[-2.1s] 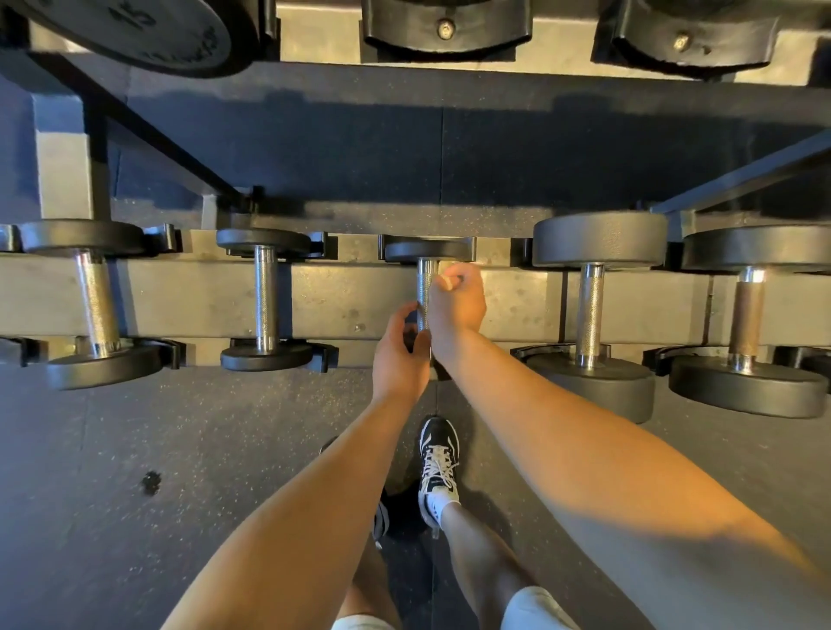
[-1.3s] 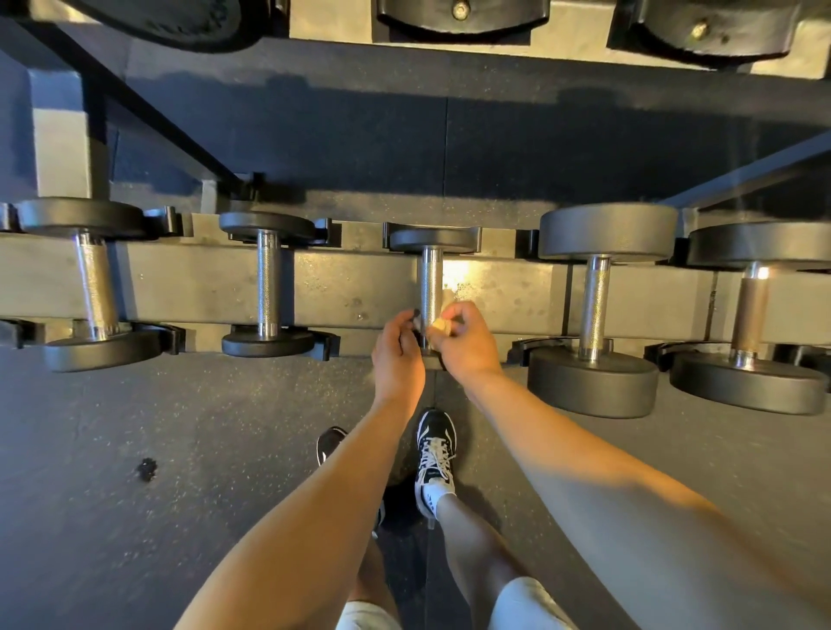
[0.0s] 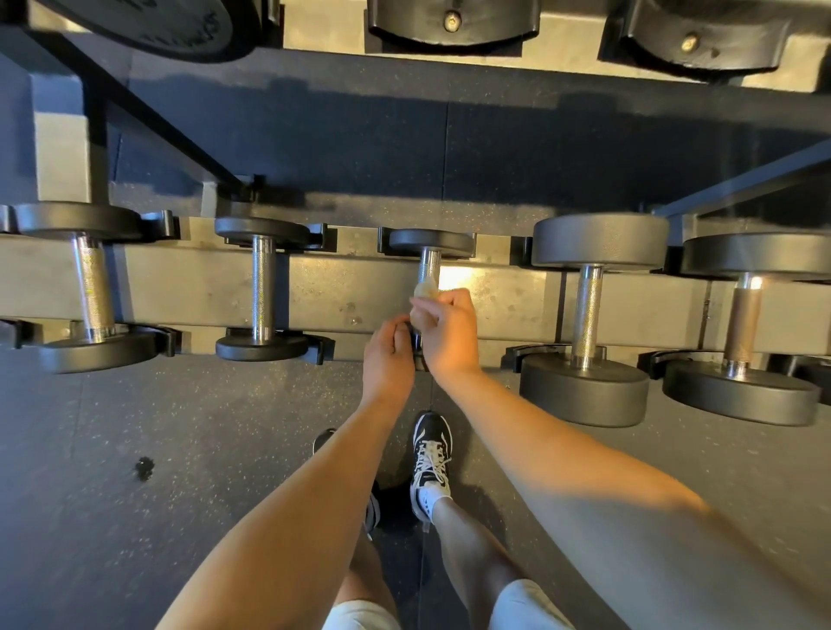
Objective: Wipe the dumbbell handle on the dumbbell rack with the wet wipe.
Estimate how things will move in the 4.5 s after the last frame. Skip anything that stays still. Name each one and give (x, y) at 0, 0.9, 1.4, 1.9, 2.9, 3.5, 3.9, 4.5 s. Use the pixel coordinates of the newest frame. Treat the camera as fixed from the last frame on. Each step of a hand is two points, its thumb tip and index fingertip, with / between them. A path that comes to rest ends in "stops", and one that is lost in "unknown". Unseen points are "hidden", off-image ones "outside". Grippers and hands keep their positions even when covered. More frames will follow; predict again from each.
crumpled yellowish wet wipe: (425, 291) (436, 271) (435, 308) (218, 158) outside outside outside outside
left hand: (399, 327)/(414, 319) (397, 327)/(409, 314) (403, 318)/(413, 318) (222, 198)/(244, 227) outside outside outside outside
right hand: (430, 310)/(427, 312) (428, 292)/(421, 280) (418, 306)/(418, 298) (259, 168)/(230, 142) outside outside outside outside

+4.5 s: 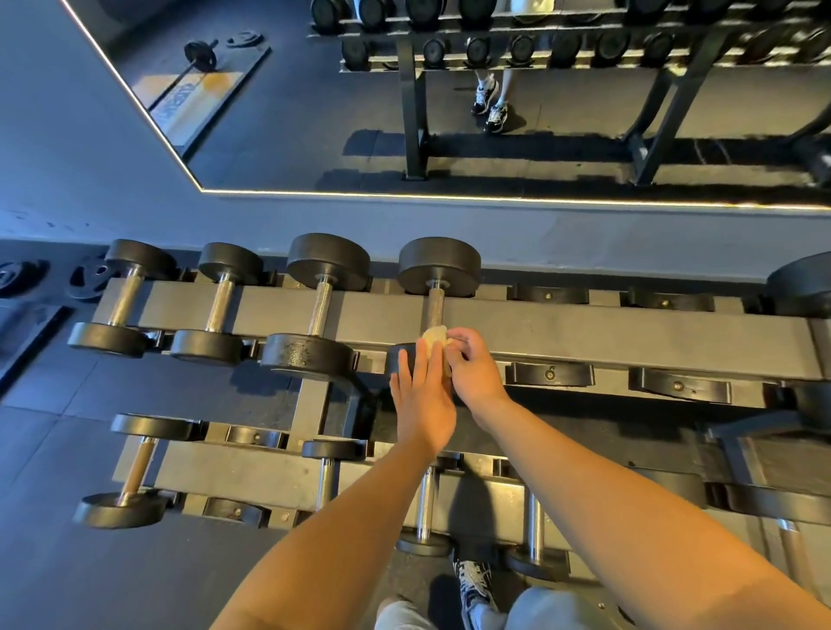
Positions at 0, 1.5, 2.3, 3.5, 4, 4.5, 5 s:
crumpled yellowish wet wipe: (435, 338) (425, 305) (438, 293) (440, 315) (436, 309) (440, 322) (438, 295)
left hand: (445, 384)/(432, 338) (419, 310)/(425, 305) (436, 296)/(439, 294) (434, 322)/(431, 321) (435, 310)/(433, 312) (436, 328)/(438, 329) (427, 319)/(425, 316)
right hand: (452, 344)/(448, 330) (454, 308)/(442, 300) (450, 309)/(437, 306) (453, 314)/(441, 310) (460, 311)/(451, 300) (448, 321)/(450, 309) (442, 297)/(445, 286)

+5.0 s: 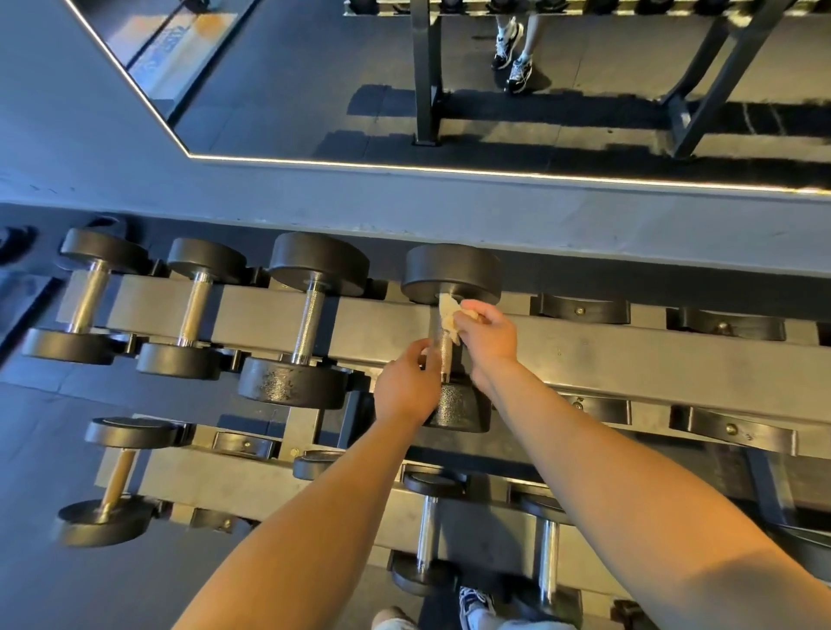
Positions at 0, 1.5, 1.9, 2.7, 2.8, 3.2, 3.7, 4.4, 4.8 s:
crumpled yellowish wet wipe: (449, 314) (440, 360) (437, 326) (443, 369) (446, 352) (431, 365) (335, 350) (289, 376) (294, 389)
left hand: (436, 347)/(433, 340) (421, 347)/(438, 357) (418, 348)/(435, 348) (420, 353)/(433, 349) (417, 353)/(433, 351) (406, 350)/(423, 347) (331, 350)/(350, 350) (278, 384)/(287, 351) (287, 398)/(294, 351)
right hand: (454, 318)/(458, 304) (446, 366)/(435, 357) (447, 329)/(439, 322) (447, 375)/(435, 369) (448, 345)/(443, 341) (445, 368)/(435, 365) (346, 349)/(342, 338) (297, 363)/(288, 360) (297, 363)/(294, 355)

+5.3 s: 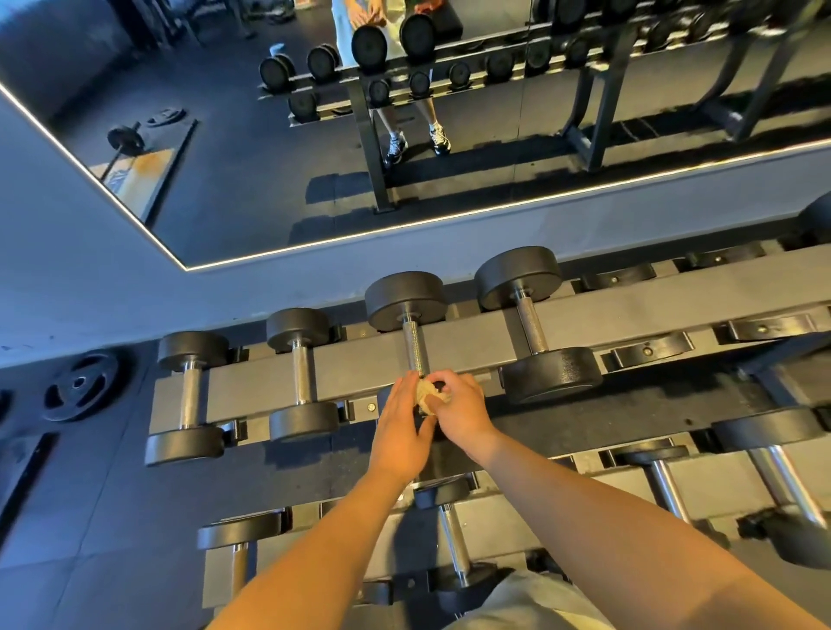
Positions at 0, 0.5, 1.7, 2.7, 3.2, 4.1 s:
crumpled yellowish wet wipe: (426, 395) (437, 389) (394, 393) (415, 327) (416, 323) (419, 369)
left hand: (431, 419)/(416, 372) (418, 413)/(411, 374) (386, 399)/(381, 382) (412, 323)/(405, 326) (410, 319)/(406, 323) (421, 375)/(412, 373)
right hand: (427, 395)/(423, 380) (436, 388)/(431, 376) (427, 380)/(420, 369) (432, 343)/(426, 340) stops

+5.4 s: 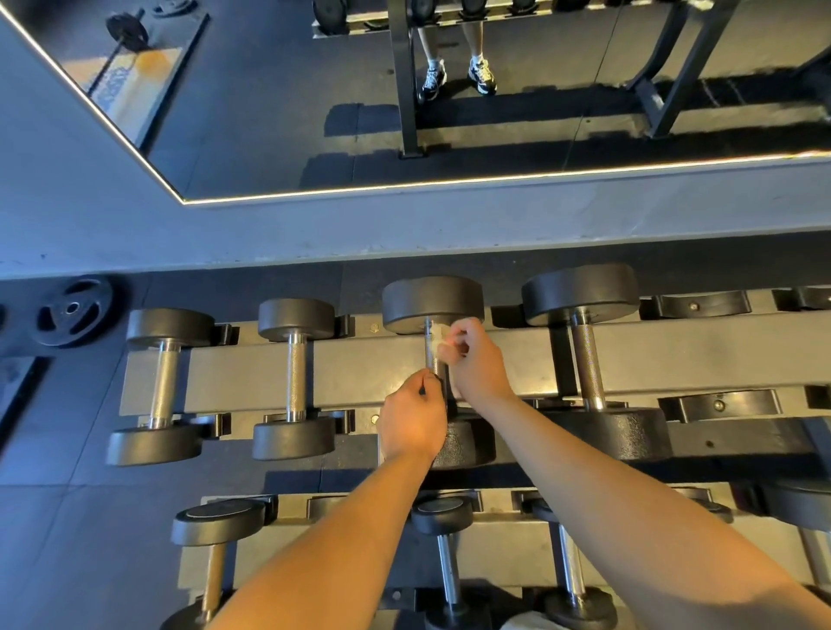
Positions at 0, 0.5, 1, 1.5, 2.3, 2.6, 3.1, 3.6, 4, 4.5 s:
crumpled yellowish wet wipe: (444, 342) (441, 348) (447, 343) (443, 362) (432, 342) (440, 373) (441, 376) (432, 374) (427, 342) (422, 330)
left hand: (426, 377)/(441, 396) (427, 373)/(441, 394) (424, 373)/(440, 397) (423, 371)/(439, 394) (418, 371)/(438, 394) (419, 370)/(438, 393) (419, 369)/(437, 383) stops
right hand: (445, 344)/(447, 335) (441, 363)/(428, 356) (439, 363)/(424, 360) (446, 370)/(437, 366) (439, 347)/(437, 324) (441, 378)/(431, 369) (440, 379)/(434, 371) (434, 370)/(429, 365) (433, 346)/(430, 340) (429, 335)/(424, 332)

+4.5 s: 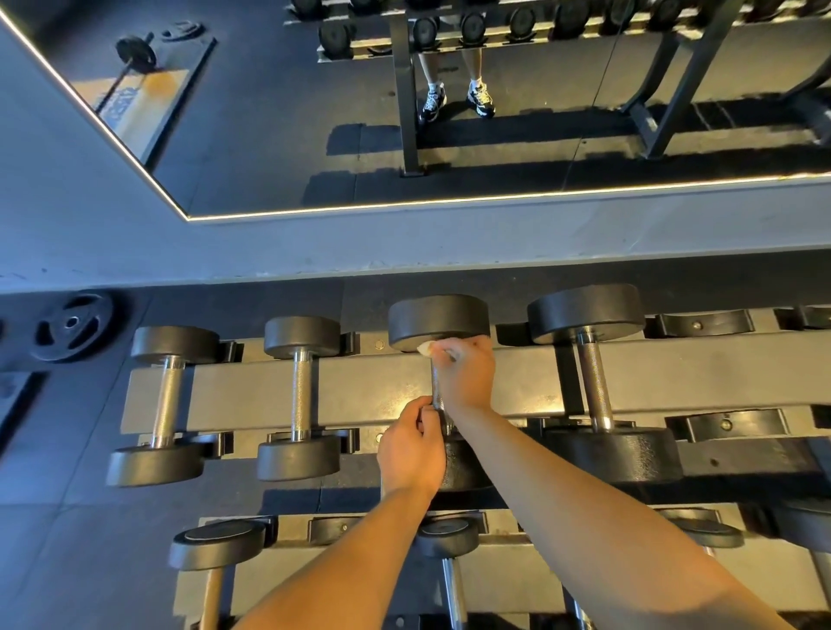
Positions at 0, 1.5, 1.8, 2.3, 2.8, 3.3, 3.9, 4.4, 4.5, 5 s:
crumpled yellowish wet wipe: (428, 348) (440, 405) (433, 384) (434, 368) (433, 371) (438, 429) (448, 623) (441, 580) (446, 576) (450, 599)
left hand: (423, 407)/(439, 400) (426, 406)/(446, 413) (425, 404)/(437, 399) (423, 405)/(436, 399) (422, 404)/(441, 407) (429, 433)/(443, 427) outside/(455, 615) (436, 583)/(438, 572) (442, 571)/(443, 564) (451, 592)/(449, 592)
right hand: (435, 353)/(431, 350) (449, 397)/(447, 410) (444, 388)/(440, 391) (443, 374)/(437, 372) (438, 382)/(435, 380) (450, 446)/(443, 442) (471, 618)/(457, 616) (462, 601)/(455, 588) (464, 599)/(456, 586) (469, 614)/(461, 596)

